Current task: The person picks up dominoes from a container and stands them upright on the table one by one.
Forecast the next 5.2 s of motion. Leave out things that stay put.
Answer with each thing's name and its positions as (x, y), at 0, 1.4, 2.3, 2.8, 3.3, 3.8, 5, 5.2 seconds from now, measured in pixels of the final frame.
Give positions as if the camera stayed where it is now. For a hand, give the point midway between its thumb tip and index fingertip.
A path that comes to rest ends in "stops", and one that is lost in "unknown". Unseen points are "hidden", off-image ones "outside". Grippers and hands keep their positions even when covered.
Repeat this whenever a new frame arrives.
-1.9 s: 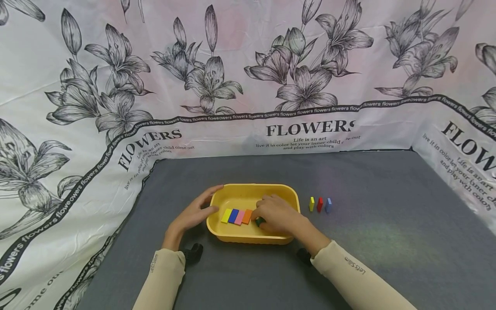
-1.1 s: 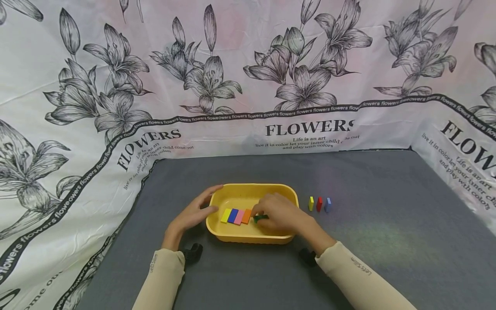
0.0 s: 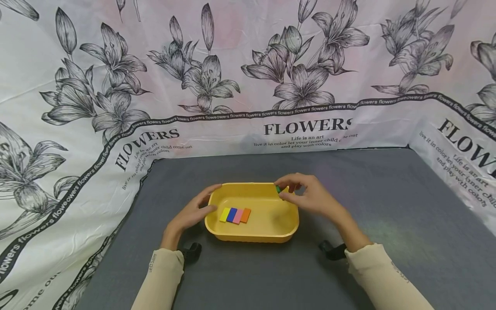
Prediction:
green domino: (278, 189) (340, 187) (336, 202) stops
right hand: (281, 191) (342, 185) (339, 200) (338, 201) (339, 198) (328, 189) (281, 200) (271, 204)

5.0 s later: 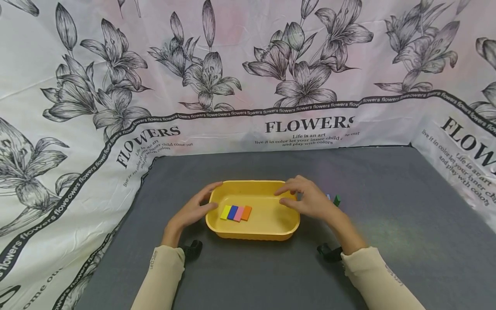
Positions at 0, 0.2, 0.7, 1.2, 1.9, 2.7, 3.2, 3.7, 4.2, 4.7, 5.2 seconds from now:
orange domino: (246, 213) (246, 213) (246, 213) (246, 213) (245, 216) (246, 215) (248, 217) (250, 216) (256, 205) (270, 196) (288, 188)
right hand: (282, 199) (272, 203) (260, 207) (249, 213) (244, 220) (247, 219) (247, 219) (249, 219) (257, 208) (272, 198) (290, 190)

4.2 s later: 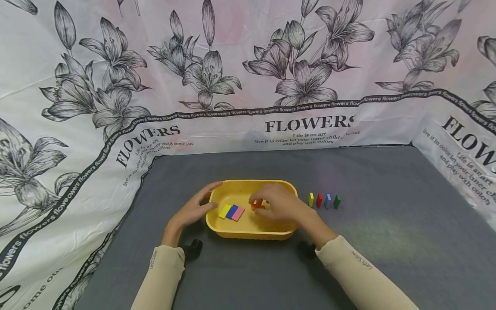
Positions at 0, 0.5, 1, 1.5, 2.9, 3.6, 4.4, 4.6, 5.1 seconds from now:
orange domino: (256, 205) (270, 196) (288, 188) (310, 183) (347, 193) (345, 201) stops
right hand: (257, 208) (272, 198) (290, 190) (312, 184) (349, 192) (348, 199) (348, 199) (347, 196) (332, 189)

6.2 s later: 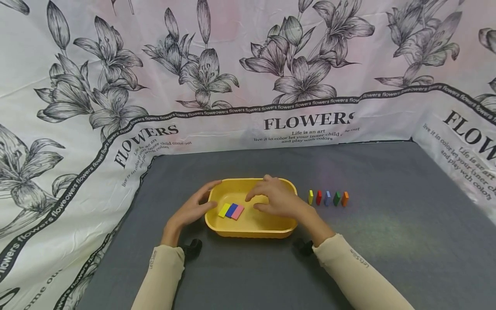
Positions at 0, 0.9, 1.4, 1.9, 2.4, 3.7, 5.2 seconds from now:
pink domino: (237, 212) (237, 213) (238, 214) (238, 217) (237, 219) (256, 196) (337, 175)
right hand: (255, 203) (239, 214) (240, 217) (239, 218) (237, 220) (258, 197) (338, 174)

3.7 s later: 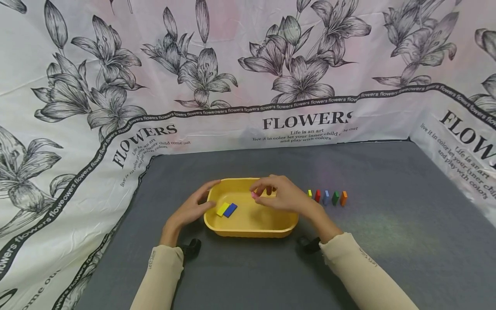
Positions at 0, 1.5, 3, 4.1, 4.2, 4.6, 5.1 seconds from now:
pink domino: (255, 195) (336, 175) (352, 196) stops
right hand: (257, 196) (337, 173) (354, 195) (354, 196) (354, 195) (352, 192) (347, 184)

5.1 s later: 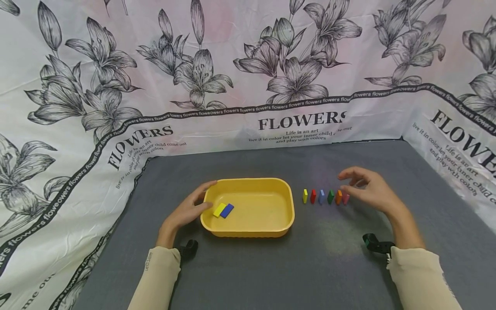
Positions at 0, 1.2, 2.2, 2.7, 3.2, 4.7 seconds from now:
right hand: (341, 183) (254, 200) (233, 212) (228, 214) (228, 216) (234, 211)

